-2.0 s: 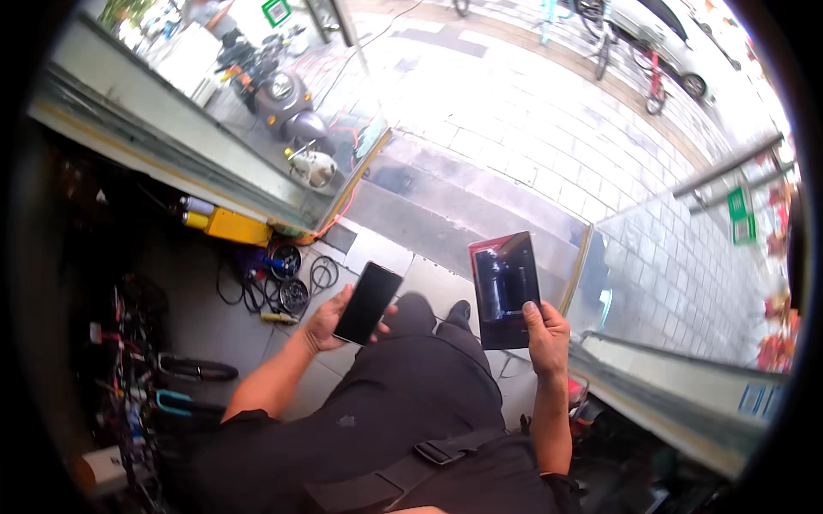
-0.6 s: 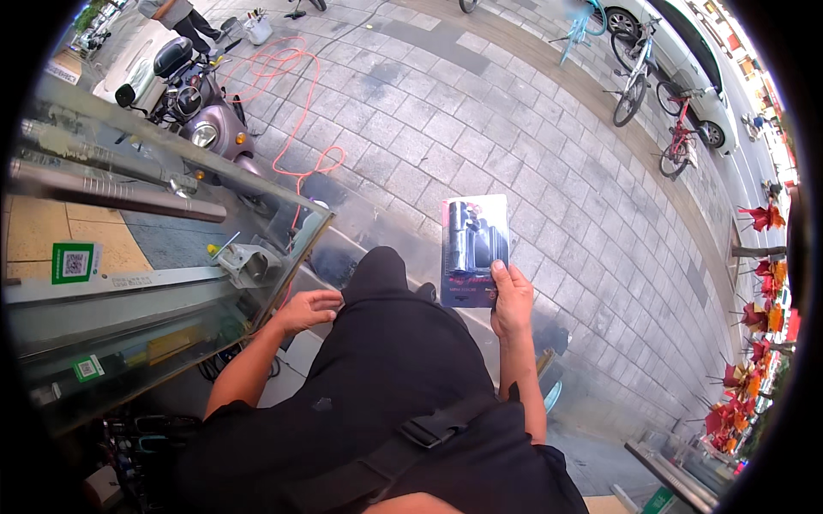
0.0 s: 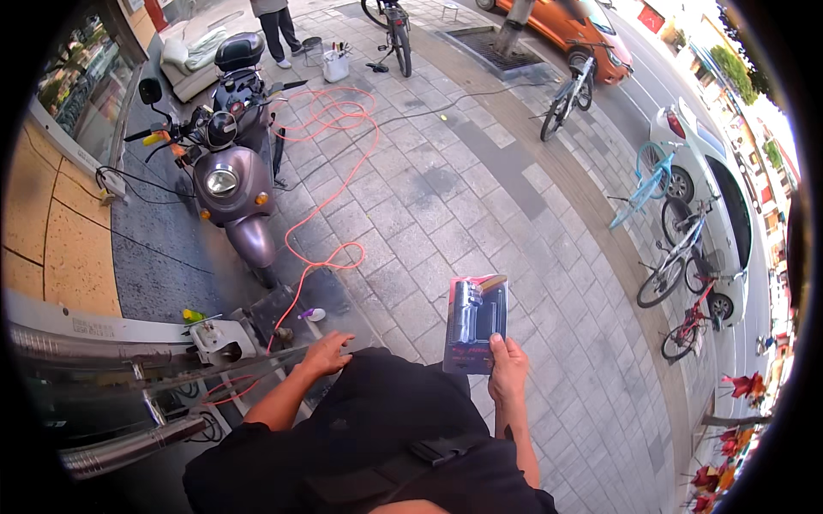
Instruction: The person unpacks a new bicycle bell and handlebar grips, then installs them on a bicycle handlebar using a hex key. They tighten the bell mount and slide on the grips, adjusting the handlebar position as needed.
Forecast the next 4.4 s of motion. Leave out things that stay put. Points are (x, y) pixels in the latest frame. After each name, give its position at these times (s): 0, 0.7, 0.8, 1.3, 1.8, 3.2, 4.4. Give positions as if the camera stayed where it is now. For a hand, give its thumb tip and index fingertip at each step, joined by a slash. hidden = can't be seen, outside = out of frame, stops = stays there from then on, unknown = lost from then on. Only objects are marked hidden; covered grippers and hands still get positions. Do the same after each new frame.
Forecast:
red and navy blister package: (476, 324) (420, 90) (424, 75) (428, 18) outside outside outside
left hand: (348, 356)/(352, 339) (418, 93)/(419, 95) (420, 78)/(423, 80) (415, 7)/(412, 6) outside outside (335, 21)/(332, 23)
right hand: (497, 336)/(488, 343) (435, 90)/(431, 95) (434, 76)/(431, 81) (429, 19)/(429, 21) outside outside outside

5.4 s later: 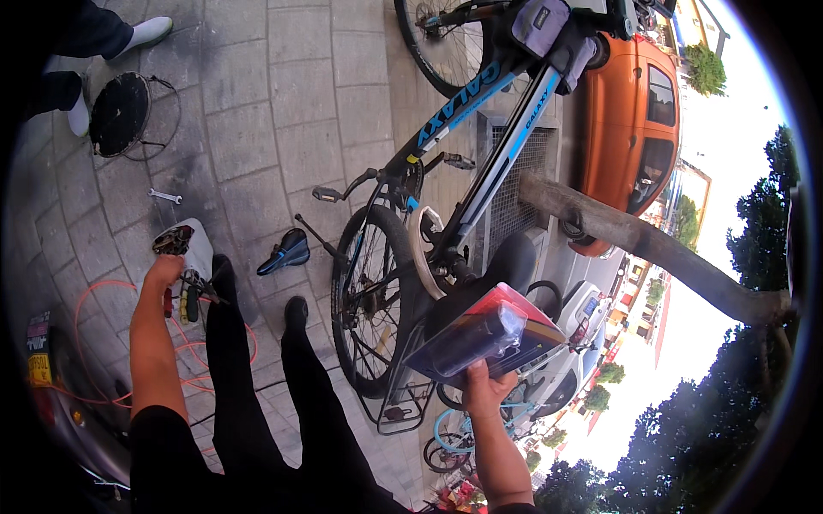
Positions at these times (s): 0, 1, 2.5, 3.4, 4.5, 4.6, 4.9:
red and navy blister package: (486, 337) (501, 355) (540, 316) (588, 253) outside outside outside
silver hex key: hidden (265, 416) outside hidden outside outside hidden
black and blue bicycle: (482, 167) (482, 167) (482, 167) (563, 93) (515, 91) stops
left hand: (180, 256)/(179, 271) (276, 396)/(269, 408) outside unknown
right hand: (472, 358)/(476, 347) (507, 389)/(509, 378) (566, 336)/(551, 336) (614, 258)/(602, 258) unknown

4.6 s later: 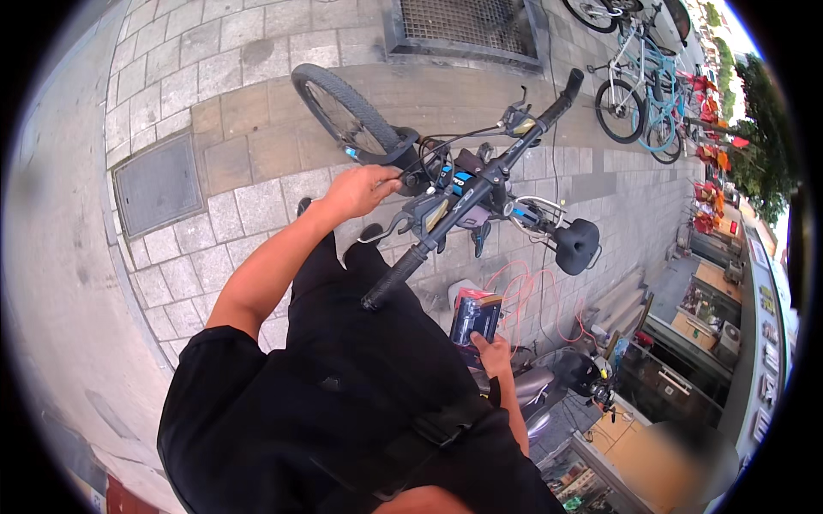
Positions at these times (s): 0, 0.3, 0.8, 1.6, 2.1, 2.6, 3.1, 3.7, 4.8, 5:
red and navy blister package: (476, 319) (461, 325) (454, 324) (569, 251) stops
silver hex key: (388, 181) hidden hidden hidden (503, 259) (542, 247) (563, 240) (555, 214) (531, 222) (526, 222)
left hand: (397, 187)/(394, 179) (413, 191)/(411, 185) (409, 163)/(407, 165) (383, 147)/(368, 130) (543, 217)/(534, 164) (566, 273)/(557, 245) (553, 243)/(560, 211) (556, 207)/(554, 179) (536, 214)/(538, 184) (532, 217)/(536, 186)
right hand: (476, 335)/(475, 336) (473, 332)/(470, 338) (475, 334)/(472, 338) (596, 272)/(595, 269) (590, 267)/(575, 269) (550, 308)/(542, 293) (571, 242)/(558, 240) (562, 210)/(550, 218) (538, 219)/(534, 227) (536, 223)/(541, 228)

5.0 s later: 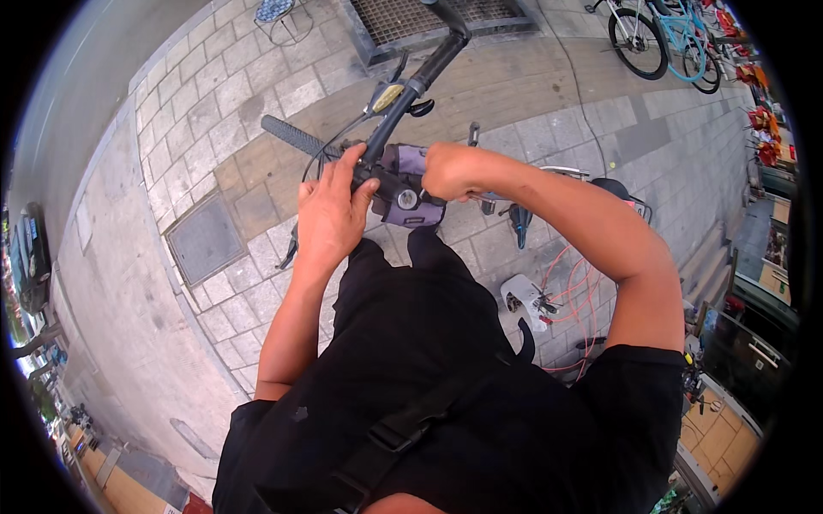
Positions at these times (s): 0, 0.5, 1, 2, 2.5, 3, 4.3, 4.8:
silver hex key: (423, 193) (401, 207) (435, 191) (471, 180) (475, 166) (497, 172) (450, 218) (424, 228)
black and blue bicycle: (495, 195) (482, 184) (494, 193) (475, 190) (471, 186) (473, 193) (473, 172) (468, 170)
left hand: (372, 186)/(361, 151) (346, 208)/(334, 175) (395, 191)/(380, 158) (428, 193)/(404, 160) (426, 190)/(406, 155) (454, 200)/(434, 168) (413, 214)/(427, 192) (414, 218)/(434, 200)
right hand: (436, 190)/(452, 195) (439, 236)/(438, 227) (445, 198)/(447, 187) (506, 136)/(498, 142) (498, 123)/(483, 120) (528, 122)/(513, 132) (444, 223)/(448, 224) (422, 244)/(424, 235)

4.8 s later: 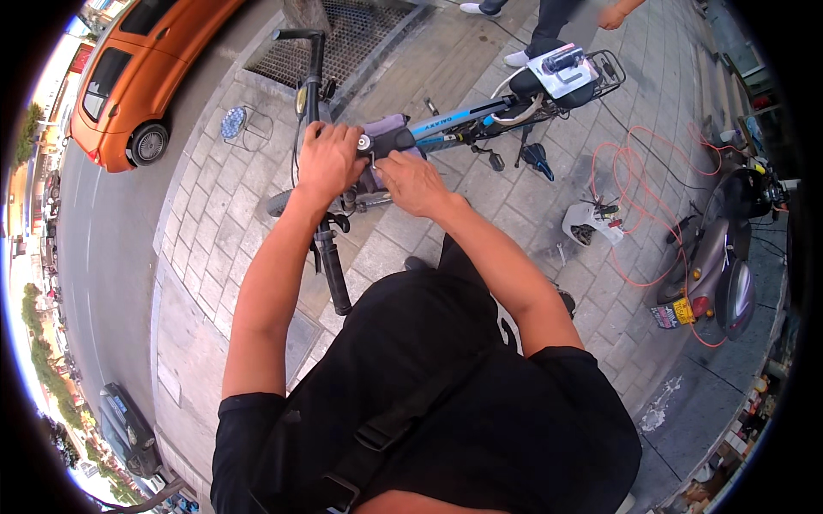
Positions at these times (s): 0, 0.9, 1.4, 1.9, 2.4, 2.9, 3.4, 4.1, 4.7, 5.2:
silver hex key: (374, 162) (366, 163) (375, 158) (350, 170) (323, 184) (344, 154) (428, 171) (461, 203) (424, 191) (406, 192)
left hand: (360, 159)/(360, 132) (360, 164)/(359, 125) (374, 159)/(363, 120) (302, 125)/(315, 115) (288, 125)/(313, 119) (318, 105)/(334, 106) (359, 121)/(354, 115) (462, 183)/(462, 189) (419, 165)/(421, 164) (398, 159)/(402, 159)
right hand: (382, 175)/(381, 169) (374, 170)/(373, 167) (395, 164)/(416, 173) (334, 178)/(336, 175) (358, 190)/(355, 181) (378, 174)/(377, 167) (427, 195)/(422, 191) (465, 247)/(454, 256) (434, 219)/(421, 224) (404, 225)/(401, 232)

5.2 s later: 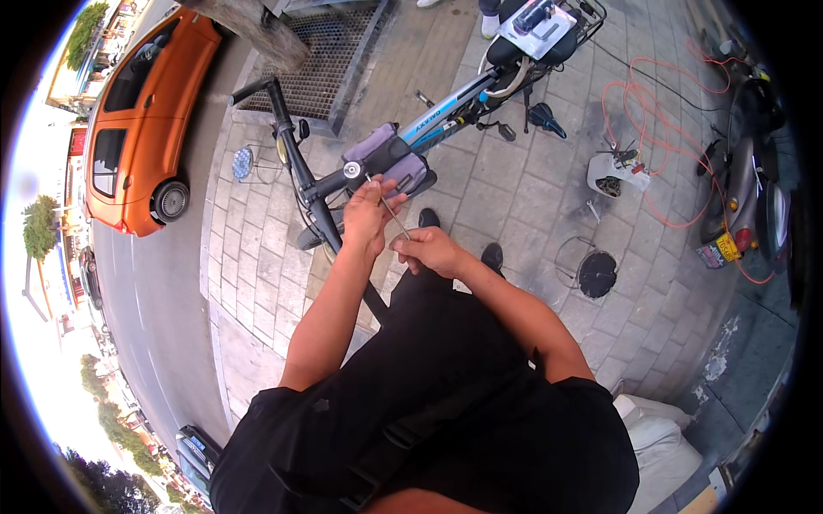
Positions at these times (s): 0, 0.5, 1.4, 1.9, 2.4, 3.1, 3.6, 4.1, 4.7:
silver hex key: (392, 213) (388, 226) (396, 226) (354, 102) (342, 133) (338, 134) (338, 130) (341, 90) (347, 182)
left hand: (374, 185)/(382, 180) (377, 189)/(385, 184) (385, 190)/(398, 189) (328, 142)/(339, 140) (343, 132)/(350, 132) (348, 149)/(345, 157) (348, 141)/(340, 149) (327, 142)/(330, 136) (310, 166)/(314, 150)
right hand: (397, 246)/(397, 253) (397, 257)/(400, 256) (405, 256)/(418, 257) (344, 68)/(348, 75) (308, 97)/(324, 103) (318, 106)/(320, 119) (312, 97)/(327, 113) (337, 100)/(344, 105) (346, 185)/(355, 183)

